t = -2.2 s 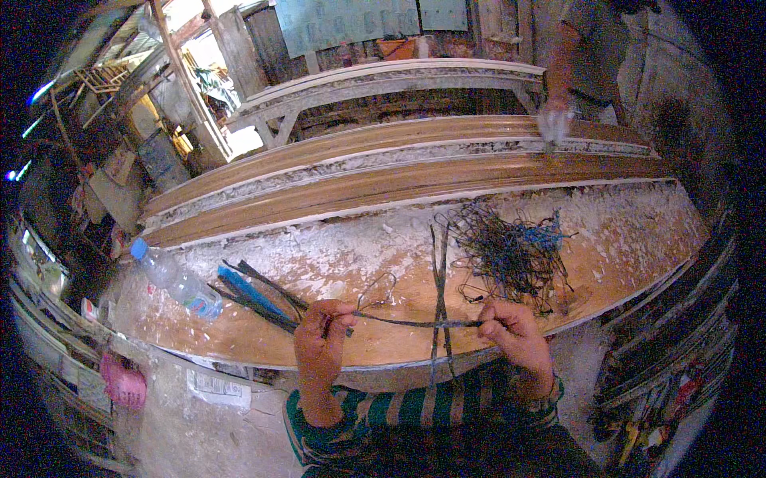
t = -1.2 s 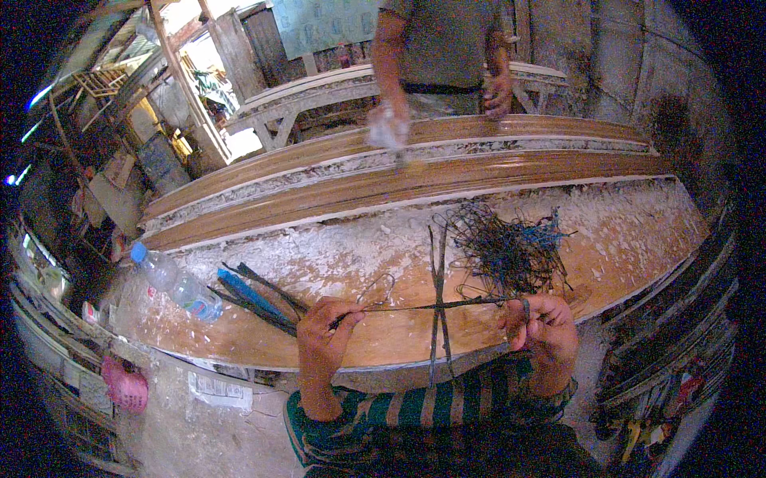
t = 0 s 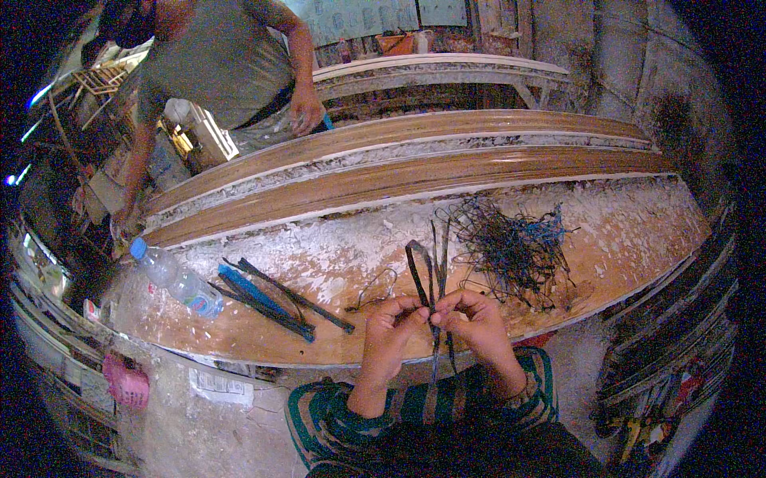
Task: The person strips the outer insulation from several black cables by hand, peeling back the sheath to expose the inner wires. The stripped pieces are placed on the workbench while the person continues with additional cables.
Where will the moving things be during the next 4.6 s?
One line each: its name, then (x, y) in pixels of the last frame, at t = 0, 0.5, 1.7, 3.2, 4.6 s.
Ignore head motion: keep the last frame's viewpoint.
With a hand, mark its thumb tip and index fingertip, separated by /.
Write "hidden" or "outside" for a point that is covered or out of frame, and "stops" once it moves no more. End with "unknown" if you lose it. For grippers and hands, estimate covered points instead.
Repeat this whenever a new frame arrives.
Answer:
black cable strip with thin inner strands: (415, 253) (421, 252) (364, 292) (430, 272) (436, 317)
left hand: (426, 312)/(426, 306) (426, 314)/(425, 308) (417, 311)/(418, 308) (426, 317)/(420, 315) (428, 331)/(426, 325)

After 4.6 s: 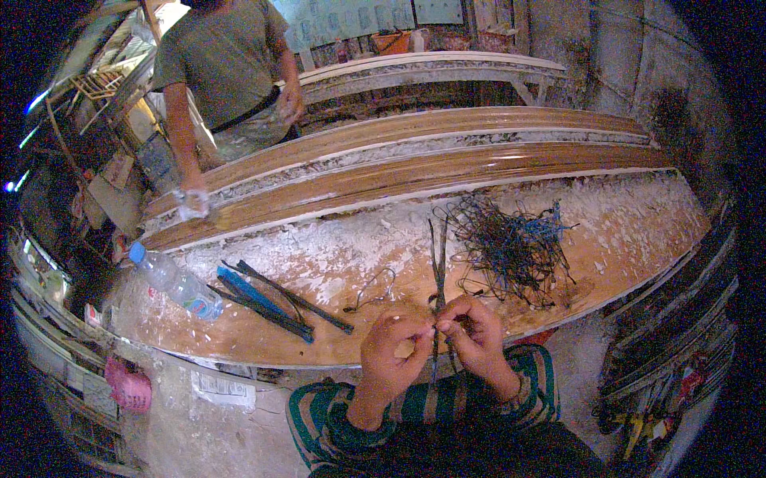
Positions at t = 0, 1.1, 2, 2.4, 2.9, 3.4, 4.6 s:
black cable strip with thin inner strands: (434, 317) (432, 318) (431, 328) (432, 328) (425, 332) (425, 323) (417, 330)
left hand: (426, 330)/(425, 325) (421, 329)/(406, 316) (422, 322)/(421, 318) (428, 329)/(428, 320) (426, 337)/(427, 328) (419, 323)/(421, 321) (425, 338)/(422, 321)
right hand: (438, 323)/(444, 321) (437, 327)/(437, 318) (434, 329)/(433, 326) (434, 334)/(442, 329) (426, 340)/(434, 332) (426, 333)/(435, 329) (429, 342)/(427, 333)

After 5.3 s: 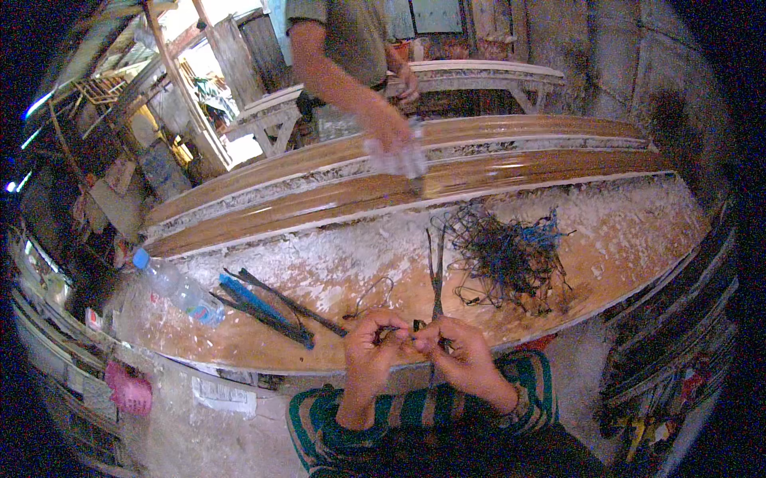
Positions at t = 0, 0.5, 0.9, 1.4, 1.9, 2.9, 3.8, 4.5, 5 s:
black cable strip with thin inner strands: (414, 330) (436, 348) (452, 333) (419, 338) (464, 329) (377, 346) (480, 331) (373, 346) (434, 341)
left hand: (406, 330)/(401, 326) (437, 361)/(430, 325) (438, 347)/(437, 317) (405, 324)/(396, 299) (463, 380)/(458, 349) (370, 313)/(357, 301) (470, 378)/(461, 368) (365, 309)/(354, 312) (426, 334)/(418, 329)
right hand: (419, 345)/(418, 341) (430, 357)/(431, 348) (457, 332)/(464, 323) (457, 359)/(447, 350) (474, 312)/(462, 297) (405, 400)/(391, 389) (485, 295)/(491, 286) (403, 397)/(389, 385) (446, 356)/(451, 351)

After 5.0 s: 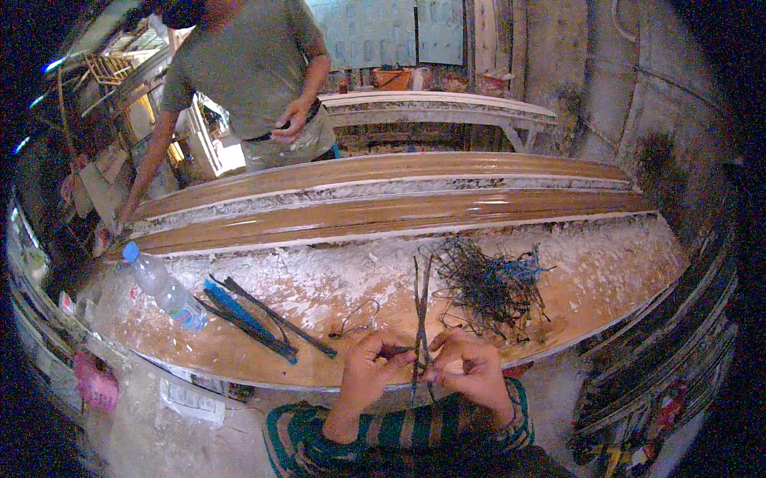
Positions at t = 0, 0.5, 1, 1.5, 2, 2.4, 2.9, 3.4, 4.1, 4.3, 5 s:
black cable strip with thin inner strands: (419, 362) (456, 357) (373, 362) (398, 360) (462, 353) (405, 342) (374, 363) (443, 358) (392, 350) (373, 363) (435, 350)
left hand: (411, 356)/(404, 350) (452, 396)/(437, 388) (360, 335)/(359, 333) (388, 346)/(386, 342) (457, 395)/(444, 386) (383, 343)/(373, 344) (360, 336)/(362, 330) (429, 388)/(426, 378) (375, 332)/(366, 331) (369, 332)/(365, 332) (423, 360)/(423, 355)
right hand: (431, 376)/(436, 372) (469, 324)/(469, 318) (402, 407)/(394, 398) (408, 406)/(409, 394) (469, 323)/(470, 311) (441, 343)/(437, 338) (390, 409)/(384, 398) (458, 329)/(463, 328) (423, 378)/(419, 369) (393, 410)/(387, 399) (445, 337)/(454, 338)

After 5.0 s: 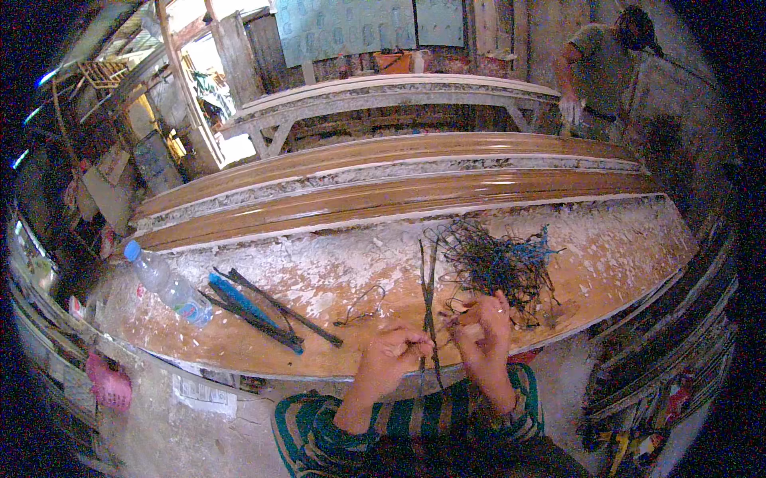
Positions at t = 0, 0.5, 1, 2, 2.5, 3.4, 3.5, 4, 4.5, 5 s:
black cable strip with thin inner strands: (442, 337) (469, 343) (415, 327) (366, 344) (375, 340) (512, 294) (514, 290) hidden hidden hidden
flat black cable strip: (426, 317) (426, 317) (426, 317) (426, 317) (426, 317) (426, 317) (426, 317) (432, 313) (405, 328) (399, 324)
left hand: (430, 347)/(430, 343) (475, 381)/(473, 382) (387, 323)/(385, 316) (344, 311)/(337, 310) (352, 315)/(345, 313) (425, 333)/(418, 319) (431, 332)/(421, 318) (424, 332)/(418, 328) (385, 333)/(382, 327) (349, 320)/(347, 311)
right hand: (452, 324)/(461, 324) (470, 299)/(467, 291) (448, 337)/(455, 329) (395, 378)/(400, 375) (410, 372)/(415, 368) (507, 289)/(513, 288) (511, 286)/(518, 282) (482, 298)/(485, 283) (446, 326)/(434, 305) (464, 333)/(468, 332)

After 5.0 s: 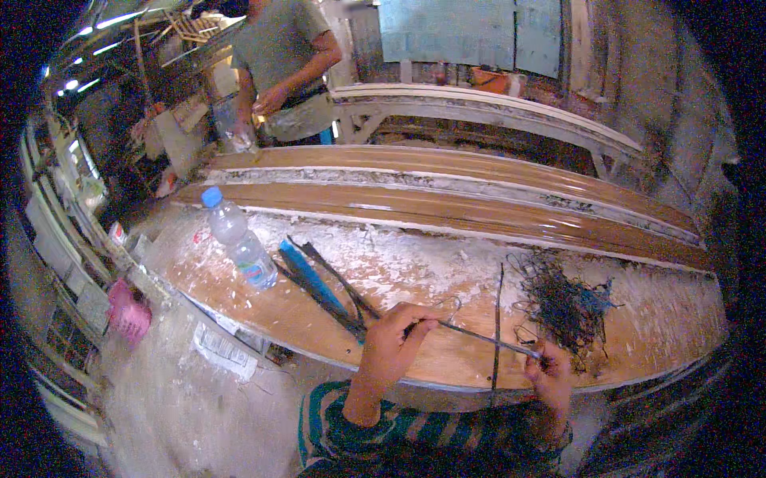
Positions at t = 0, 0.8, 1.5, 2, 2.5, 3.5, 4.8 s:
flat black cable strip: (481, 338) (485, 324) (502, 294) (504, 296) (500, 297) (509, 337) (488, 303)
left hand: (431, 323)/(431, 314) (429, 318)/(428, 310) (476, 330)/(474, 328) (478, 335)/(476, 333) (478, 336)/(477, 331) (478, 362)/(477, 360) (474, 332)/(474, 334)
right hand: (525, 361)/(527, 362) (587, 345)/(577, 334) (493, 337)/(498, 335) (486, 340)/(489, 339) (483, 339)/(489, 337) (506, 345)/(524, 313) (478, 366)/(473, 356)

